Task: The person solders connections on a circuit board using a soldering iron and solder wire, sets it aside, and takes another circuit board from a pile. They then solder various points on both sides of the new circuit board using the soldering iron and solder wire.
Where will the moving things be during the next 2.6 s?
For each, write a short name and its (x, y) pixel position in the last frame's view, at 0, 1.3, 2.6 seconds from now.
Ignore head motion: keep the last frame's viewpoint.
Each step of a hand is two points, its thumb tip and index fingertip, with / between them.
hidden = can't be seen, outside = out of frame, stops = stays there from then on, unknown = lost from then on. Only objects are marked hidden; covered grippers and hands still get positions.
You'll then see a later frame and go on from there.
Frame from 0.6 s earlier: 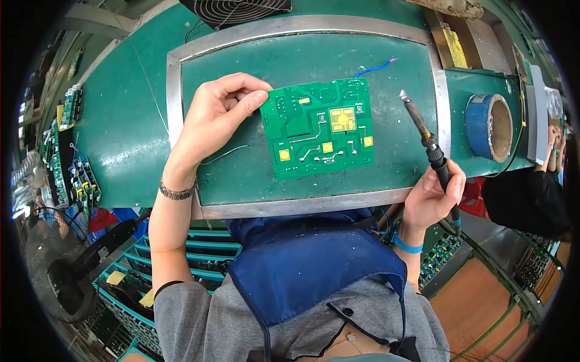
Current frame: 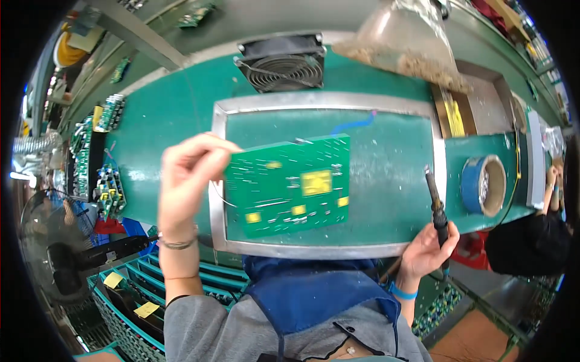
green circuit board with yellow pads and blue wire: (288, 186) (212, 13) (212, 13)
soldering iron: (439, 215) hidden (442, 190)
green circuit board with yellow components and blue wire: hidden (62, 284) (114, 183)
left hand: (218, 152)/(229, 151) (41, 268)/(32, 174) (93, 188)/(100, 197)
right hand: (454, 241)/(448, 220) (446, 215)/(454, 202) (462, 213)/(456, 195)

